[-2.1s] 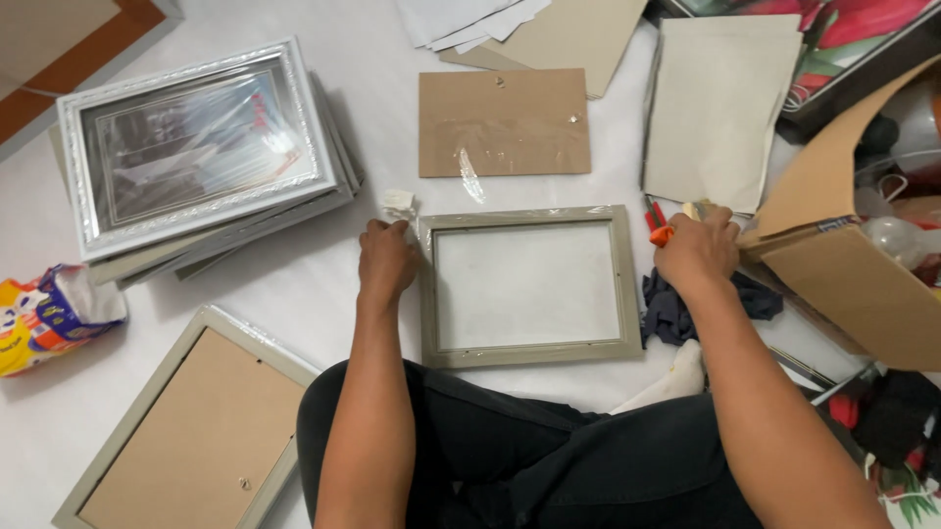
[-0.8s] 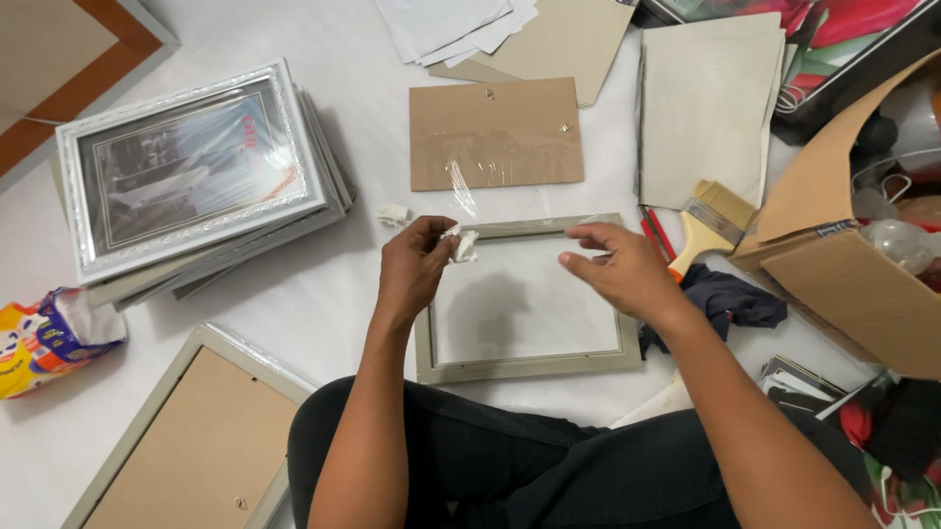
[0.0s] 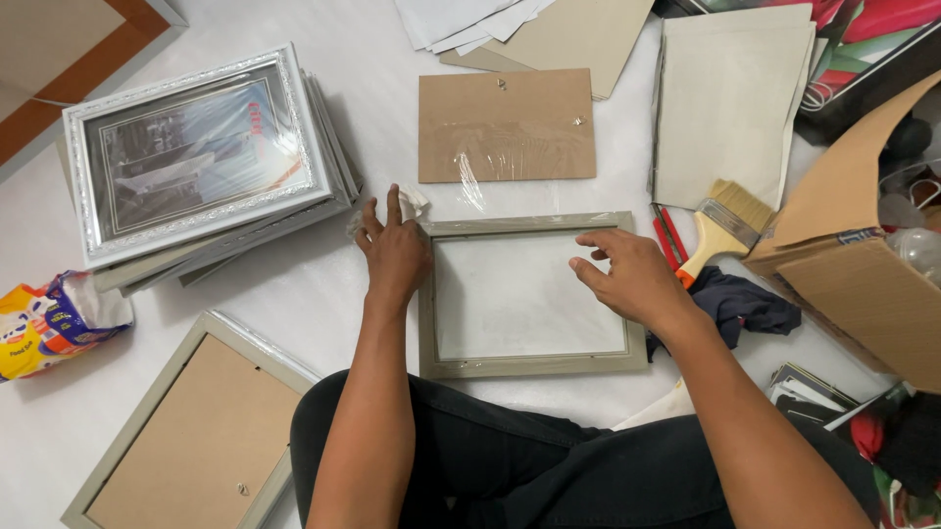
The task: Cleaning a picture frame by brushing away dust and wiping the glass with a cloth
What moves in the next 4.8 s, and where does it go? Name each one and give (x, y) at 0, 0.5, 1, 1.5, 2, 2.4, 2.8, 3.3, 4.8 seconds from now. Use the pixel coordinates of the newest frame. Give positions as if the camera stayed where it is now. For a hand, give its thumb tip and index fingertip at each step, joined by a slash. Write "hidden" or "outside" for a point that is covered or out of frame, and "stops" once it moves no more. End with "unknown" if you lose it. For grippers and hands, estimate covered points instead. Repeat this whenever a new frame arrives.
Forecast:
white wiping tissue: (413, 201) (420, 207) (451, 241) (554, 356) (554, 357) (540, 342) (524, 358) (508, 385) (492, 390)
left hand: (418, 245)/(412, 233) (415, 237)/(410, 221) (447, 239)/(444, 229) (532, 322)/(548, 314) (532, 320)/(535, 300) (525, 321)/(537, 303) (490, 309)/(506, 284) (482, 312)/(483, 276) (477, 301)/(480, 267)
right hand: (579, 265)/(581, 245) (580, 263)/(583, 245) (578, 263)/(578, 246) (567, 331)/(552, 319) (547, 343)/(561, 336) (548, 338)/(552, 328) (524, 364)/(525, 355) (511, 364)/(513, 362) (490, 370)/(498, 370)

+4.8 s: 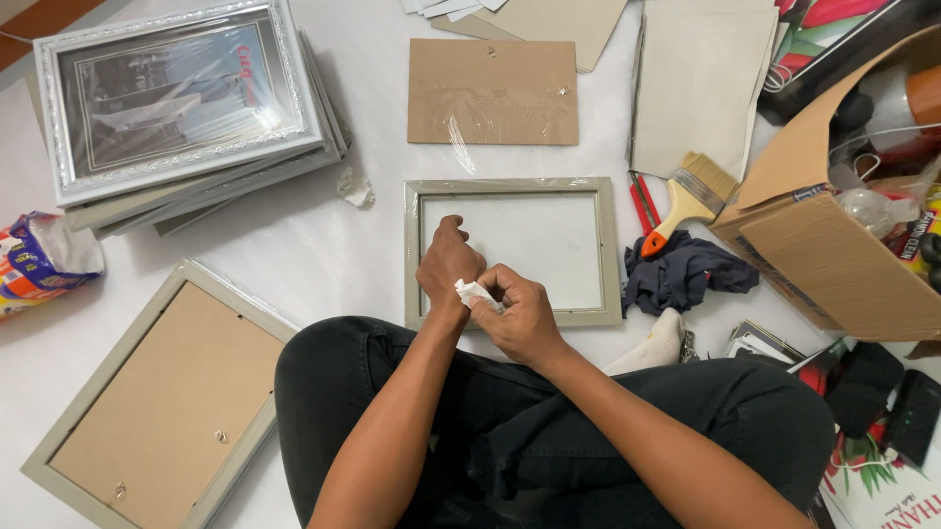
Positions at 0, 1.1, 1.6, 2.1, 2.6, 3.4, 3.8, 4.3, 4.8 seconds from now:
white wiping tissue: (473, 294) (497, 280) (425, 208) (423, 274) (538, 246) (533, 233) (431, 248) (544, 285) (418, 304)
left hand: (454, 252)/(457, 224) (455, 209)/(449, 191) (397, 215)/(403, 210) (399, 211)/(404, 208) (405, 215)/(401, 202) (413, 224)/(390, 186) (408, 224)/(403, 208) (416, 224)/(406, 194) (434, 224)/(406, 181)
right hand: (468, 301)/(475, 301) (492, 323)/(494, 288) (423, 261)/(425, 216) (417, 317)/(425, 284) (533, 295)/(544, 256) (519, 293)/(535, 246) (430, 301)/(432, 259) (513, 334)/(544, 294) (399, 322)/(421, 313)

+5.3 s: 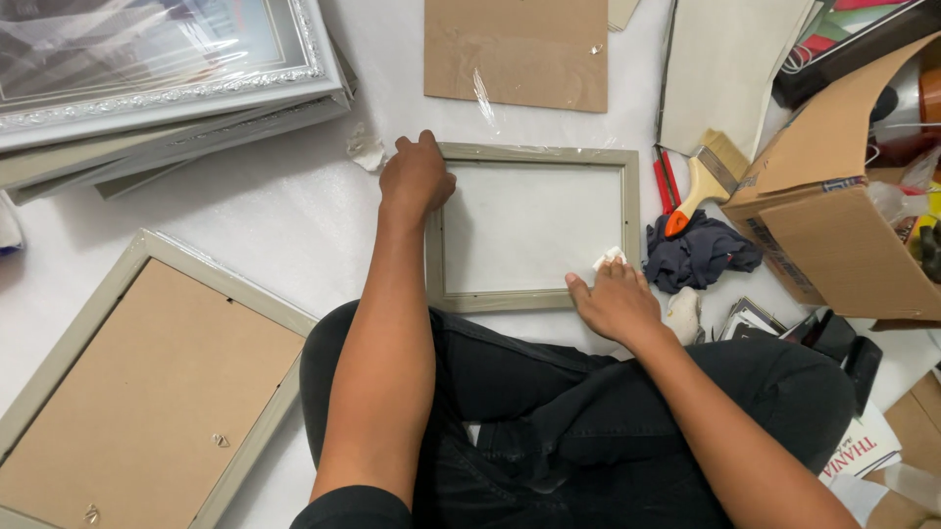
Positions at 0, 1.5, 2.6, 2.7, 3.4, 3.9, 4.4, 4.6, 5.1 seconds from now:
white wiping tissue: (610, 260) (601, 226) (604, 213) (605, 214) (604, 211) (606, 208) (607, 217) (602, 215) (451, 226)
left hand: (450, 183)/(424, 149) (450, 170)/(420, 148) (452, 161)/(421, 146) (454, 161)/(423, 146) (453, 161)/(421, 144) (454, 161)/(422, 147) (453, 161)/(423, 148) (451, 161)/(422, 149) (439, 170)/(422, 153)
right hand: (572, 273)/(609, 267) (591, 241)/(598, 231) (600, 244)/(608, 247) (598, 243)/(608, 246) (598, 240)/(607, 242) (587, 222)/(603, 240) (670, 200)/(683, 158) (600, 231)/(604, 210) (457, 234)/(446, 225)

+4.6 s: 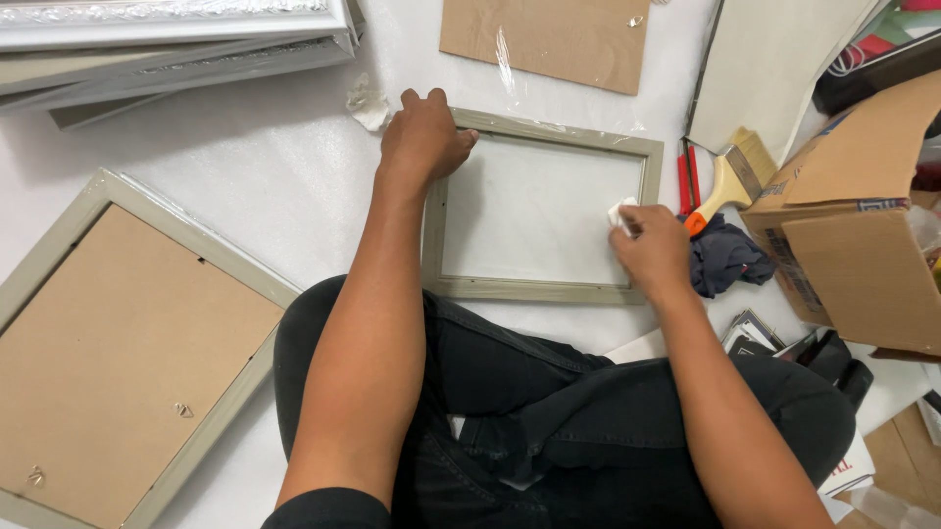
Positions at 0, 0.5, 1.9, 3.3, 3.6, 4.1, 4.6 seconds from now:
white wiping tissue: (622, 216) (460, 206) (623, 173) (486, 150) (625, 181) (459, 172) (597, 198)
left hand: (470, 133)/(439, 115) (455, 142)/(438, 119) (435, 142)/(434, 126) (436, 142)/(425, 125) (440, 146)/(428, 128) (441, 147)/(425, 126) (449, 145)/(428, 126)
right hand: (617, 233)/(624, 210) (466, 216)/(455, 203) (573, 194)/(613, 182) (468, 202)/(479, 164) (599, 216)/(618, 189) (434, 216)/(447, 182) (551, 224)/(585, 209)

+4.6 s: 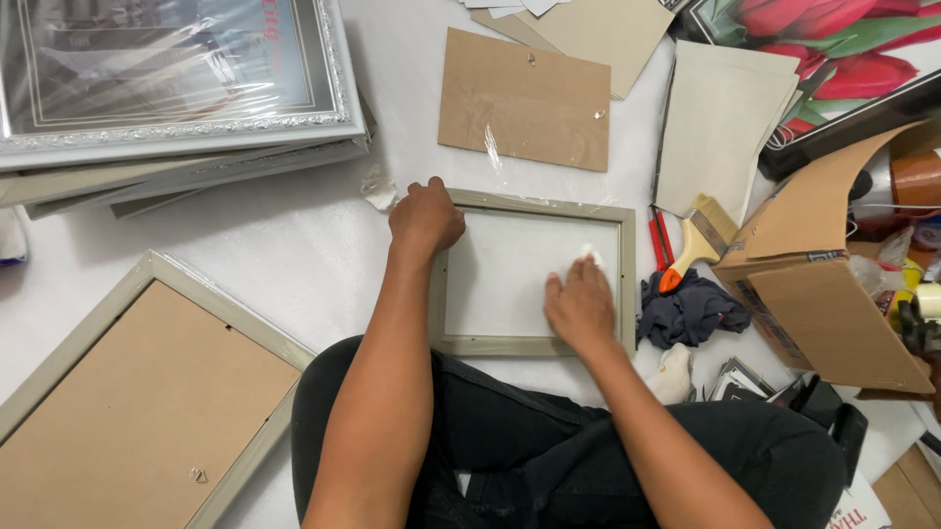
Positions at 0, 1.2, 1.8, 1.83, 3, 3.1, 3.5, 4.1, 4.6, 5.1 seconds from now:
white wiping tissue: (590, 256) (462, 282) (520, 309) (500, 309) (520, 304) (542, 302) (522, 309) (603, 315) (479, 286) (524, 267)
right hand: (551, 281)/(580, 265) (452, 316)/(456, 294) (495, 329)/(506, 328) (480, 331)/(488, 327) (521, 350)/(514, 316) (555, 346)/(536, 313) (516, 325)/(521, 320) (609, 323)/(607, 324) (481, 302)/(479, 300) (525, 280)/(522, 283)

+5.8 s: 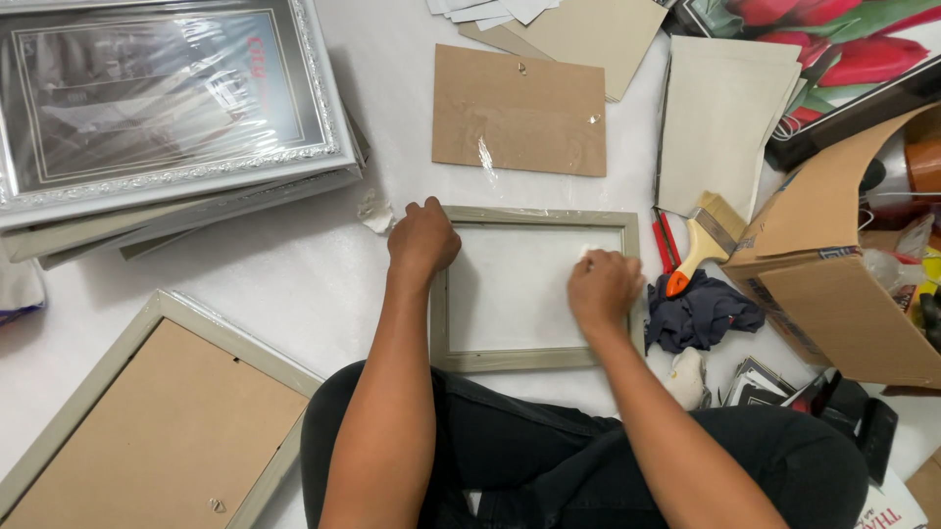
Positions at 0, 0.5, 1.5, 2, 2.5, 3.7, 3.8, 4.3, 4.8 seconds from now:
white wiping tissue: (588, 256) (522, 254) (546, 241) (535, 333) (552, 252) hidden hidden (493, 225) (476, 235)
left hand: (447, 233)/(433, 221) (444, 227)/(431, 220) (447, 238)/(431, 216) (459, 237)/(425, 211) (440, 233)/(424, 215) (497, 322)/(495, 328) (495, 320)/(493, 326) (487, 243)/(482, 245) (468, 249)/(465, 254)
right hand: (586, 262)/(586, 265) (523, 267)/(521, 264) (545, 254)/(545, 249) (539, 351)/(537, 353) (559, 265)/(554, 264) (594, 330)/(577, 313) (612, 329)/(594, 312) (596, 320)/(584, 297) (587, 315)/(579, 296)

